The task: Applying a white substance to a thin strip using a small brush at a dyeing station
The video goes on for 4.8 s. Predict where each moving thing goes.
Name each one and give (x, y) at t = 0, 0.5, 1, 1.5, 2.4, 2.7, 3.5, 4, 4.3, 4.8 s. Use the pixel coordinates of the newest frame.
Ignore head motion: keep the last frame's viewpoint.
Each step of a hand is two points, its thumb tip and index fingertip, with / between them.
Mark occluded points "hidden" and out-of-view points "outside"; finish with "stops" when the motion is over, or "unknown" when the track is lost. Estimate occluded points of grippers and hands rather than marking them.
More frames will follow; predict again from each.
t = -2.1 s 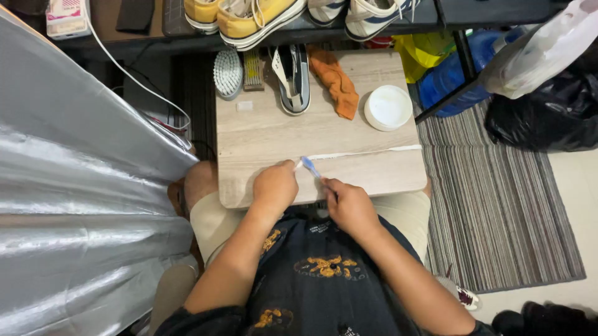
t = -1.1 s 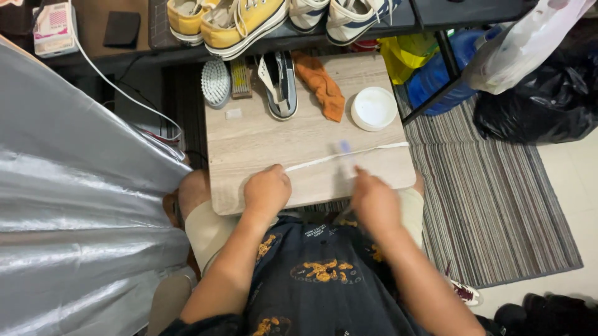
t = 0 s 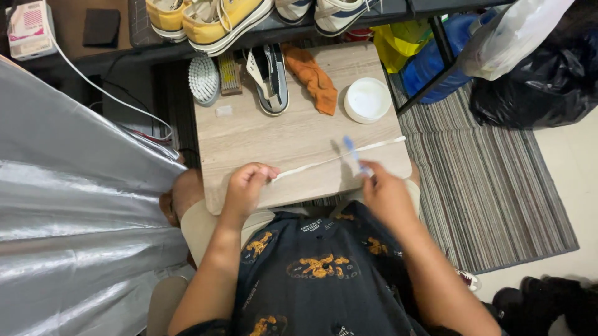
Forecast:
blue toothbrush: (357, 157) (394, 100) (392, 91) (395, 105) (365, 146) (345, 168) (327, 179) (363, 164) (324, 175) (315, 177)
white shoelace strip: (335, 158) (360, 157) (382, 129) (382, 129) (342, 152) (332, 162) stops
left hand: (267, 171)/(270, 183) (339, 176)/(337, 161) (373, 120)/(352, 96) (361, 121)/(355, 79) (303, 166)/(303, 171) (287, 178)/(288, 179) (285, 178)/(283, 187) stops
right hand: (366, 181)/(363, 166) (413, 110)/(409, 106) (413, 92)/(411, 97) (415, 102)/(415, 110) (370, 164)/(366, 156) (354, 188)/(351, 170) (342, 205)/(334, 190) (374, 191)/(369, 173) (342, 204)/(332, 185) (335, 209)/(325, 187)

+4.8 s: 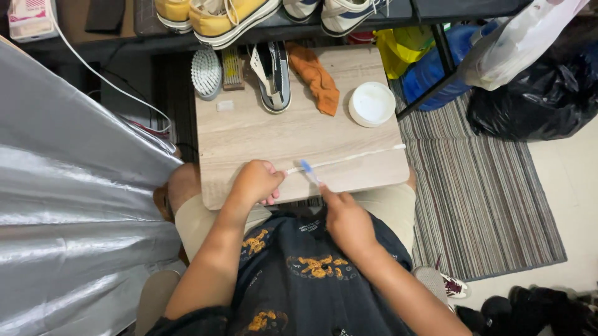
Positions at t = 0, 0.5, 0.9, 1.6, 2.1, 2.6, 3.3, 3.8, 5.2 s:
blue toothbrush: (313, 177) (345, 168) (348, 169) (355, 170) (321, 174) (306, 178) (323, 172) (332, 172) (333, 169)
right hand: (332, 210)/(322, 188) (359, 199)/(353, 178) (360, 201)/(354, 180) (369, 204)/(359, 186) (339, 202)/(330, 184) (324, 207)/(315, 189) (340, 204)/(331, 183) (348, 202)/(342, 186) (349, 196)/(341, 179)

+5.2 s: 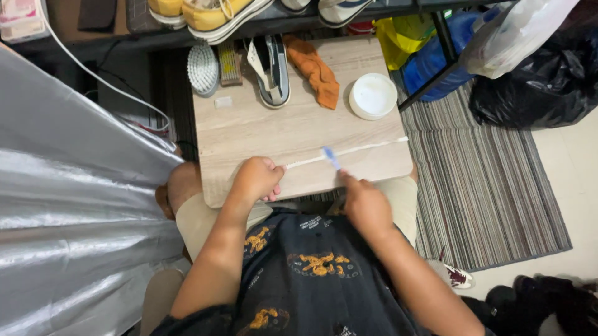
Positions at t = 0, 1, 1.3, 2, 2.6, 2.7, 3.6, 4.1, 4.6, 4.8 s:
blue toothbrush: (335, 164) (371, 156) (310, 173) (319, 169) (336, 163) (348, 160) (352, 161) (357, 156) (357, 155) (336, 164)
right hand: (353, 191)/(343, 174) (383, 185)/(377, 166) (329, 204)/(320, 183) (335, 198)/(327, 177) (352, 192)/(345, 174) (364, 188)/(355, 170) (366, 186)/(359, 173) (368, 181)/(362, 167) (369, 180)/(360, 161) (352, 193)/(344, 175)

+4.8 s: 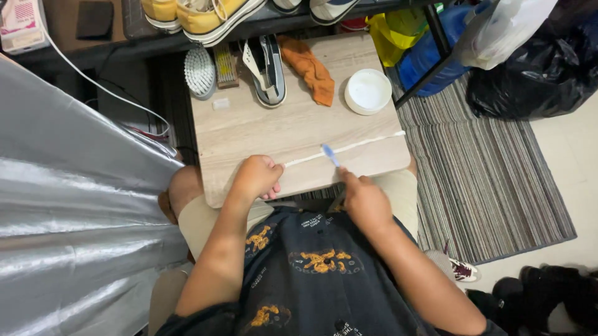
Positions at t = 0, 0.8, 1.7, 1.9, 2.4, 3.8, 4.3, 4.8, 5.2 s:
blue toothbrush: (335, 161) (344, 162) (315, 168) (332, 155) (312, 162) (297, 173) (297, 176) (296, 180) (313, 168)
left hand: (282, 169)/(278, 179) (283, 169)/(281, 179) (277, 173)/(275, 184) (275, 173)/(276, 183) (271, 177)/(275, 185) (276, 179)/(274, 181) stops
right hand: (352, 189)/(343, 171) (359, 191)/(351, 171) (334, 194)/(323, 178) (348, 183)/(341, 164) (331, 186)/(322, 172) (314, 193)/(307, 185) (315, 194)/(308, 187) (312, 196)/(304, 191) (331, 191)/(321, 181)

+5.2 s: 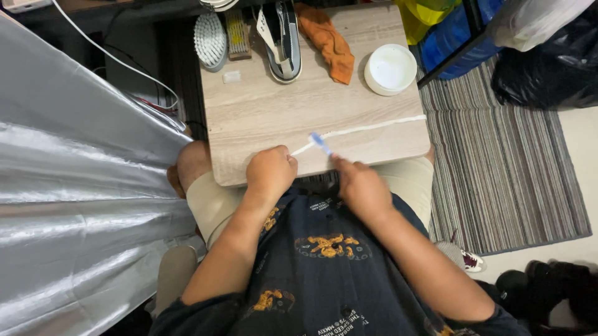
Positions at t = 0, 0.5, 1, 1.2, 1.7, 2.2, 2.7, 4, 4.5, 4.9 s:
blue toothbrush: (326, 149) (341, 139) (336, 143) (351, 132) (333, 145) (388, 125) (359, 142) (347, 142) (332, 150) (375, 135)
left hand: (289, 158)/(286, 162) (288, 158)/(285, 161) (289, 158)/(285, 162) (288, 157)/(285, 162) (288, 157)/(284, 161) (289, 157)/(285, 162) (286, 157)/(280, 162) (298, 155)/(292, 158) stops
right hand: (344, 174)/(334, 163) (356, 165)/(349, 152) (356, 172)/(348, 158) (366, 157)/(359, 143) (352, 171)/(343, 159) (402, 151)/(398, 136) (375, 174)/(368, 155) (363, 175)/(356, 154) (350, 181)/(341, 162) (387, 169)/(383, 147)

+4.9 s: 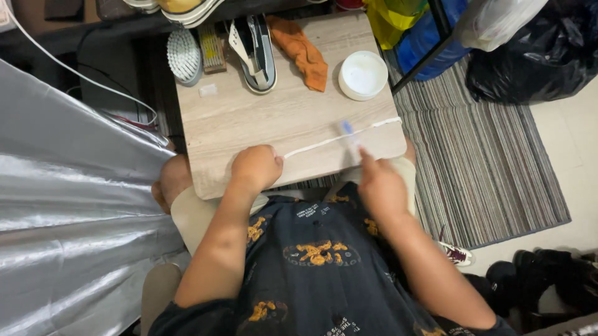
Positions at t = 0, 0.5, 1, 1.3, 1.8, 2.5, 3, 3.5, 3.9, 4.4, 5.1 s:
blue toothbrush: (354, 140) (369, 136) (368, 139) (400, 122) (397, 74) (389, 83) (368, 140) (345, 156) (315, 160) (380, 139) (338, 143)
white shoelace strip: (336, 139) (336, 139) (337, 139) (324, 142) (309, 128) (309, 128) (306, 138) (299, 156) (297, 154) (296, 150) (299, 148)
left hand: (279, 158)/(271, 162) (279, 159)/(271, 162) (279, 158)/(271, 161) (260, 158)/(248, 159) (343, 111)/(330, 65) (377, 104)/(352, 42) (280, 154)/(277, 141) (267, 159)/(263, 161) (268, 161)/(259, 164) stops
right hand: (367, 172)/(363, 151) (381, 162)/(377, 145) (383, 167)/(376, 150) (399, 146)/(399, 130) (424, 85)/(418, 82) (408, 83)/(407, 87) (379, 163)/(375, 145) (356, 182)/(352, 168) (332, 187)/(325, 173) (388, 165)/(384, 151) (352, 175)/(347, 156)

